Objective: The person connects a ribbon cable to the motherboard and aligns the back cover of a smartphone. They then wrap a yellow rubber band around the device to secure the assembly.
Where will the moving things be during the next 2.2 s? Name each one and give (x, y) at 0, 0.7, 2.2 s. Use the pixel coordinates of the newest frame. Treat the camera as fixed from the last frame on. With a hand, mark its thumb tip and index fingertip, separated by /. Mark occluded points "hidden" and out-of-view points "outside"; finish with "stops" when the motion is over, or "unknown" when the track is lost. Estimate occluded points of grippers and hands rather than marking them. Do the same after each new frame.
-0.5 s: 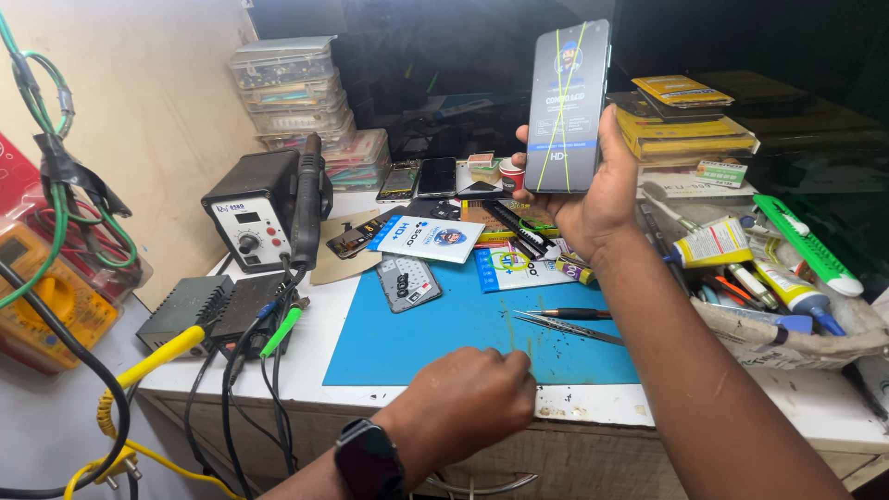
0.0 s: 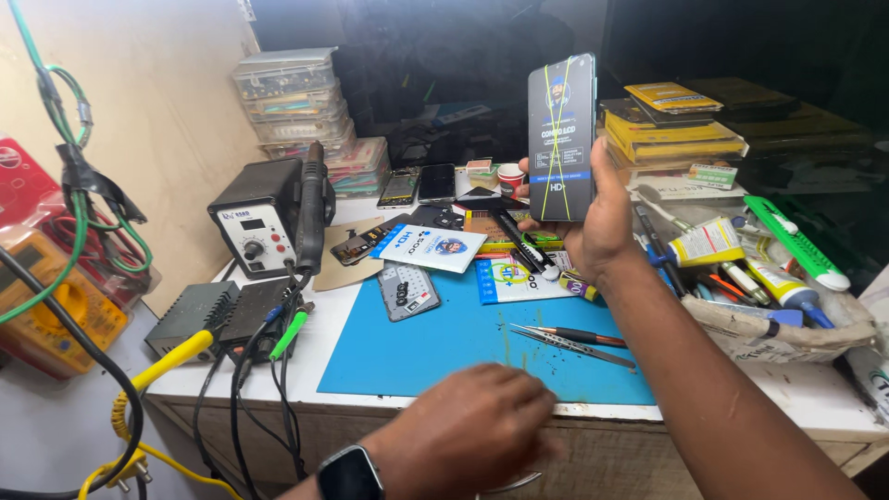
smartphone with yellow rubber band: (561, 139) (592, 133) (586, 134)
left hand: (539, 460)/(529, 417) (560, 465)/(576, 367) (511, 378)/(505, 306)
right hand: (607, 137)/(542, 144) (643, 138)/(570, 135) (634, 138)/(562, 135)

